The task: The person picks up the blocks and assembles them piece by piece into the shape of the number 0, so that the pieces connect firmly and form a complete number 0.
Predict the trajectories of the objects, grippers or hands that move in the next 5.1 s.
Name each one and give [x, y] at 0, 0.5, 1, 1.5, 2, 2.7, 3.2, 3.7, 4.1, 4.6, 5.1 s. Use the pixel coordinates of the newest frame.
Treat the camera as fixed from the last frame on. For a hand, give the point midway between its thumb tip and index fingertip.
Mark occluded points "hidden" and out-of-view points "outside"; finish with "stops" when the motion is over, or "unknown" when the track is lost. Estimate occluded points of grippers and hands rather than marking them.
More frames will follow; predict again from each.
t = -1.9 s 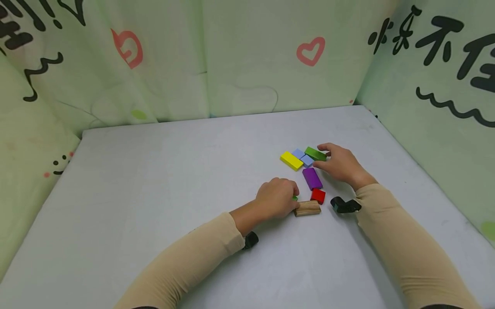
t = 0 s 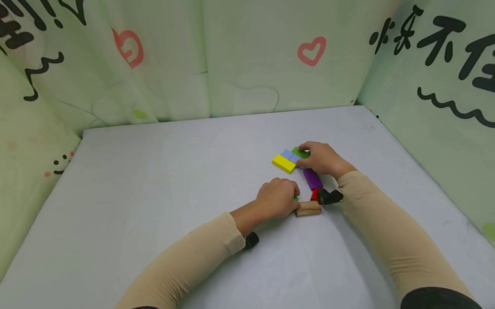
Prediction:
long green rectangular block: [300, 153] [290, 154] [287, 154] [285, 154] [283, 152] stops
yellow rectangular block: [284, 163] [275, 168] stops
small light blue square block: [287, 154] [277, 158] stops
small light blue square block: [295, 159] [285, 161] [283, 161] [284, 162] [286, 161] [286, 159] [294, 159] [297, 158] [301, 158] stops
right hand: [303, 155] [294, 156] [292, 156] [294, 156] [295, 155] [293, 154] [298, 154] [303, 153] [305, 154] stops

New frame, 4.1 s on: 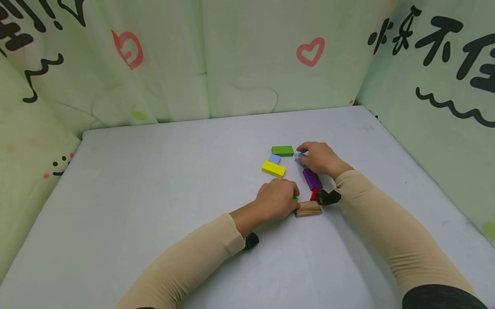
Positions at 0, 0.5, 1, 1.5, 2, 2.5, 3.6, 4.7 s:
right hand: [304, 154] [307, 156] [307, 156] [307, 158] [307, 160] [307, 158] [307, 160] [318, 177]

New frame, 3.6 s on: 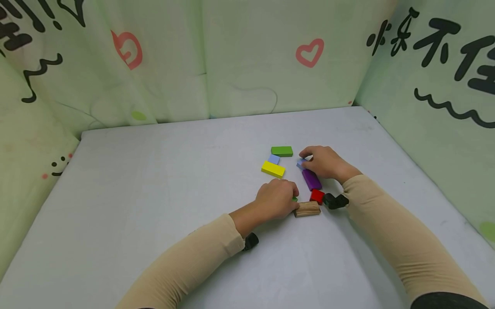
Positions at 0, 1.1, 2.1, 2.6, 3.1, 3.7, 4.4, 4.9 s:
left hand: [303, 200] [304, 200] [303, 201] [300, 188] [280, 169] stops
right hand: [306, 160] [318, 177] [320, 185] stops

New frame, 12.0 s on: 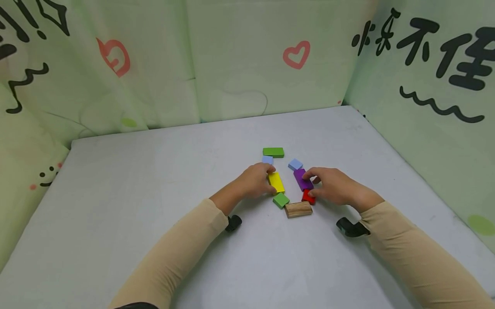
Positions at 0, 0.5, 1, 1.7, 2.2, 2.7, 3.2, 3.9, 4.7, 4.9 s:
left hand: [282, 180] [283, 179] [281, 179] [281, 179] [280, 177] [278, 172] [277, 165] [274, 159] stops

